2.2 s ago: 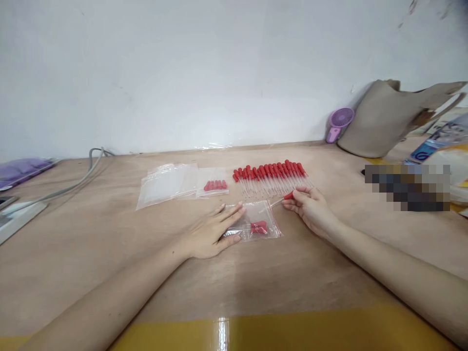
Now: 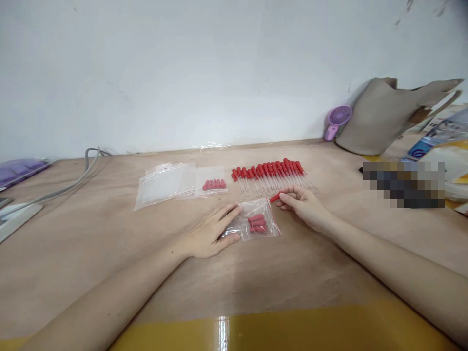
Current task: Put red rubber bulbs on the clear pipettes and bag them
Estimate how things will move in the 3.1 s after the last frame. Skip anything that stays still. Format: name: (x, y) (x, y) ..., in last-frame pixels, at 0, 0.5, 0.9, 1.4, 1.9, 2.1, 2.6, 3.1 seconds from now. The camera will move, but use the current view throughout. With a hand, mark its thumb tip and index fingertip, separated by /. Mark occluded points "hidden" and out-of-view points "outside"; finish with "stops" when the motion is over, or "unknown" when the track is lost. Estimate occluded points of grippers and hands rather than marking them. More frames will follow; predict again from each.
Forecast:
clear pipette with red bulb: (268, 202) (269, 207) (255, 214) (251, 212) (248, 214) stops
clear pipette with red bulb: hidden hidden hidden hidden hidden (267, 175) (274, 163) (277, 193)
right hand: (278, 194)/(282, 194) (283, 204)/(284, 202) (263, 212)/(262, 209) (264, 206)/(266, 209) (270, 192)/(270, 194) (262, 171)/(261, 170) (269, 156)/(268, 154) (286, 180)/(290, 185)

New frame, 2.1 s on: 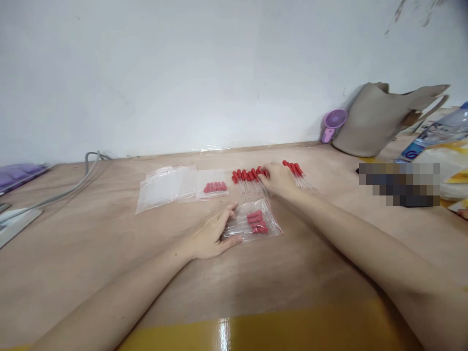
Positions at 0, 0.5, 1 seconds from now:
clear pipette with red bulb: (267, 177) (273, 165) (277, 194)
left hand: (240, 239)/(238, 221) (241, 240)/(245, 213) (241, 239)/(243, 208)
right hand: (262, 174)/(261, 172) (268, 159)/(268, 156) (286, 182)/(290, 187)

